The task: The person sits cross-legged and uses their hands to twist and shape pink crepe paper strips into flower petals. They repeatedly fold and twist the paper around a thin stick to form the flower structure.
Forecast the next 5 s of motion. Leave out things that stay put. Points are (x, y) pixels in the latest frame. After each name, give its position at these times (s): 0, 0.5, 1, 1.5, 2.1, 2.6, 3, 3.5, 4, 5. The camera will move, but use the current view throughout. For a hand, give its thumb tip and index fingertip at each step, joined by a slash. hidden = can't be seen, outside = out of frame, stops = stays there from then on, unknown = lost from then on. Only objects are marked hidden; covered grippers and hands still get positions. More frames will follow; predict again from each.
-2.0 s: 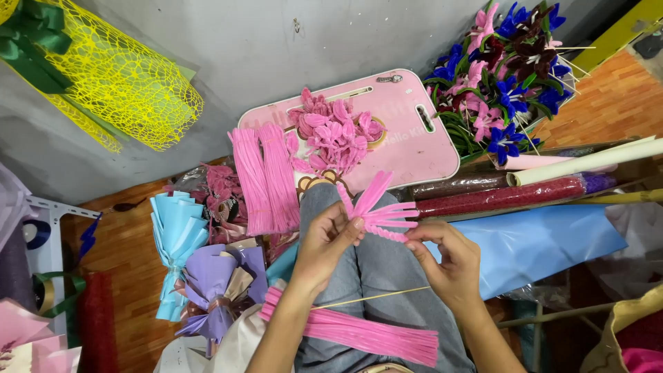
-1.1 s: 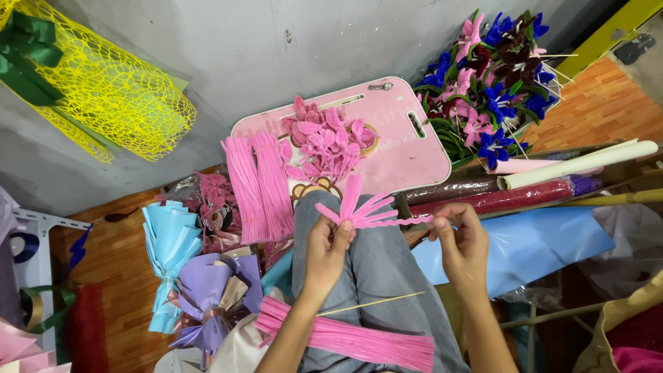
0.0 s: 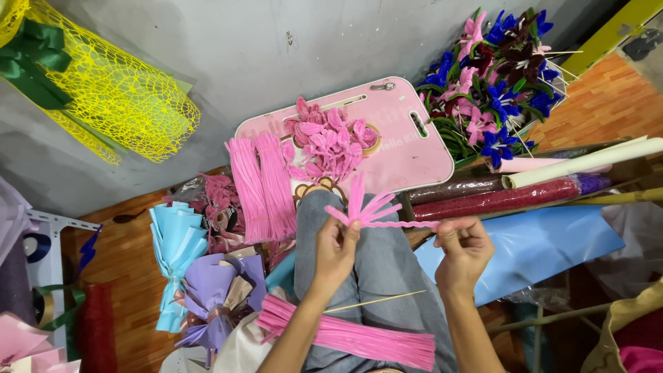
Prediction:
pink pipe-cleaner petal piece: (368, 216) (410, 236) (410, 270) (412, 270) (391, 235) (375, 235) (388, 258) (401, 274) (410, 249) (390, 235)
left hand: (356, 222)/(355, 232) (401, 258)/(383, 268) (404, 277)/(385, 282) (401, 266)/(394, 264) (375, 237)/(368, 242) (355, 242)/(348, 250) (371, 252)/(363, 263) (384, 267)/(378, 276) (388, 274)/(379, 285) (380, 246)/(378, 252)
right hand: (443, 218)/(446, 227) (457, 207)/(471, 221) (413, 256)/(394, 245) (408, 254)/(406, 254) (453, 181)/(452, 189) (434, 191)/(429, 199) (461, 210)/(461, 207) (460, 239)/(451, 232) (458, 184)/(456, 196) (414, 232)/(375, 216)

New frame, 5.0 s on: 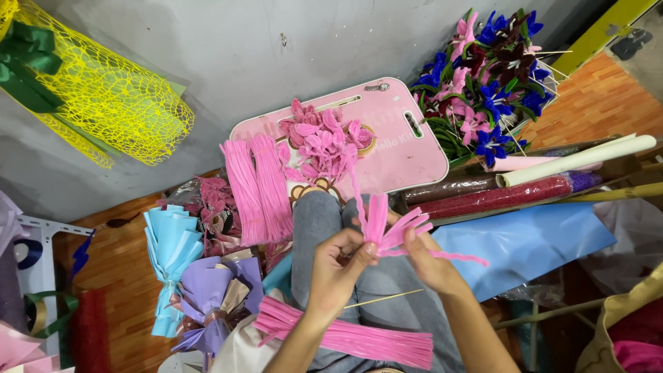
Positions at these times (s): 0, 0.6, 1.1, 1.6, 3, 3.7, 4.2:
pink pipe-cleaner petal piece: (385, 234) (391, 250) (399, 257) (406, 261) (403, 259) (401, 258) (410, 258)
left hand: (375, 246)/(373, 252) (394, 264)/(391, 261) (403, 272)/(406, 278) (405, 283)/(400, 302) (397, 263)/(400, 279) (396, 264)/(398, 277) (406, 278)/(413, 282)
right hand: (409, 231)/(370, 216) (398, 247)/(364, 238) (403, 255)/(357, 232) (386, 273)/(350, 242) (400, 244)/(359, 221) (394, 250)/(356, 223) (394, 265)/(358, 220)

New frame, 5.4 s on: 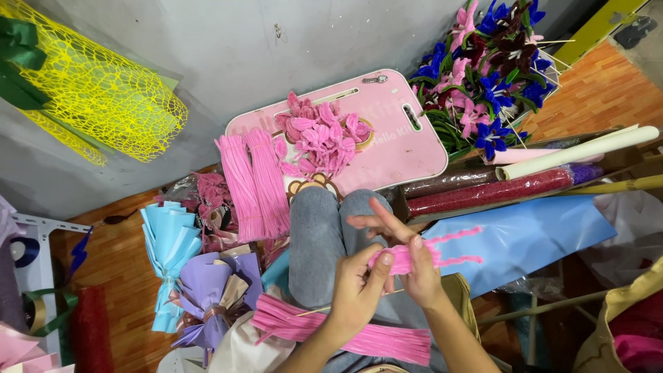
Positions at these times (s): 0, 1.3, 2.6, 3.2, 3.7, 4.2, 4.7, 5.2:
pink pipe-cleaner petal piece: (404, 258) (404, 270) (415, 257) (417, 254) (415, 253) (413, 252) (416, 252) (411, 265)
left hand: (391, 255)/(389, 283) (395, 268)/(398, 276) (395, 264)/(370, 284) (411, 270)/(396, 247) (397, 263)/(392, 261) (388, 265)/(388, 268) (397, 268)/(395, 284) (387, 263)/(380, 290)
right hand: (416, 236)/(372, 201) (412, 246)/(356, 221) (434, 221)/(373, 218) (432, 218)/(374, 212) (428, 215)/(372, 211) (427, 213)/(369, 211) (430, 214)/(372, 228) (428, 240)/(361, 231)

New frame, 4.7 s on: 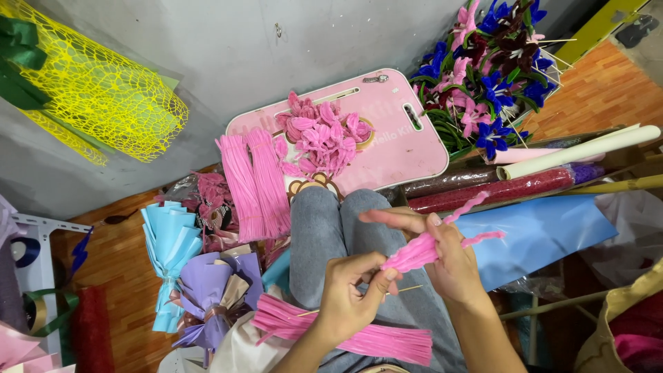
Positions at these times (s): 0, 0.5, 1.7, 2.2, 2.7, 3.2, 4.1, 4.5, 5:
pink pipe-cleaner petal piece: (416, 252) (411, 265) (417, 264) (419, 258) (405, 249) (402, 251) (399, 256) (390, 257) (396, 266)
left hand: (397, 268)/(396, 284) (387, 263)/(381, 290) (411, 275)/(384, 280) (387, 273)/(392, 278) (387, 258)/(395, 249) (384, 253)/(394, 250) (399, 259)/(399, 251) (397, 248)/(394, 261) (398, 249)/(396, 263)
right hand: (430, 214)/(372, 228) (429, 240)/(362, 231) (433, 231)/(368, 236) (432, 218)/(368, 229) (396, 254)/(359, 213) (399, 252)/(350, 228) (417, 235)/(356, 238) (404, 240)/(362, 229) (424, 242)/(373, 222)

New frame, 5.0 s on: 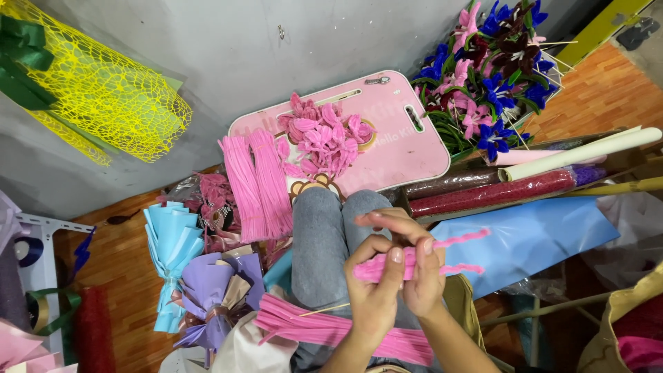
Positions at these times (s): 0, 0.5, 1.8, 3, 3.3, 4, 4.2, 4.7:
pink pipe-cleaner petal piece: (398, 265) (397, 270) (385, 247) (380, 246) (373, 238) (377, 240) (390, 249) (358, 226)
left hand: (399, 249)/(397, 262) (401, 257)/(398, 262) (390, 238)/(389, 245) (394, 240)/(392, 240) (377, 234)/(375, 231) (395, 236)/(391, 232) (406, 251)/(400, 246) (377, 222)/(370, 219)
right hand: (425, 240)/(374, 221) (442, 247)/(372, 229) (403, 249)/(400, 234) (402, 239)/(406, 234) (413, 234)/(422, 225) (433, 236)/(415, 232) (425, 218)/(415, 226) (362, 224)/(365, 222)

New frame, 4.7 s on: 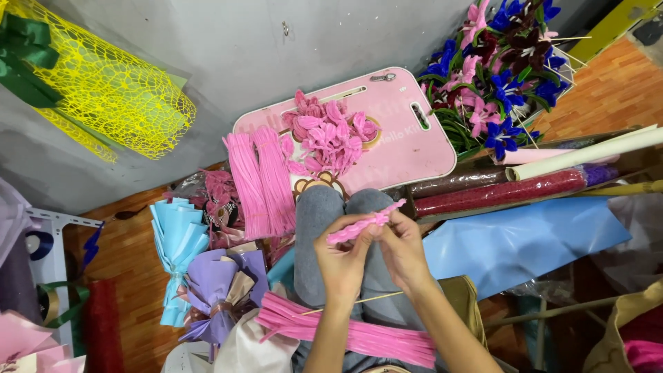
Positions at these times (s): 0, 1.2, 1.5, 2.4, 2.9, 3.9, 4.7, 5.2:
pink pipe-cleaner petal piece: (362, 226) (380, 238) (375, 238) (379, 245) (379, 240) (360, 236) (353, 236) (364, 233)
left hand: (380, 222)/(373, 219) (386, 239)/(378, 234) (383, 235)/(379, 234) (389, 245)/(389, 243) (372, 236)/(383, 237) (371, 226)/(371, 234) (373, 232)/(369, 238) (382, 229)/(380, 244)
right hand: (365, 223)/(369, 222) (393, 234)/(390, 231) (388, 233)/(382, 235) (395, 233)/(398, 231) (384, 241)/(377, 242) (381, 221)/(377, 234) (373, 239)/(379, 243) (376, 241)/(389, 247)

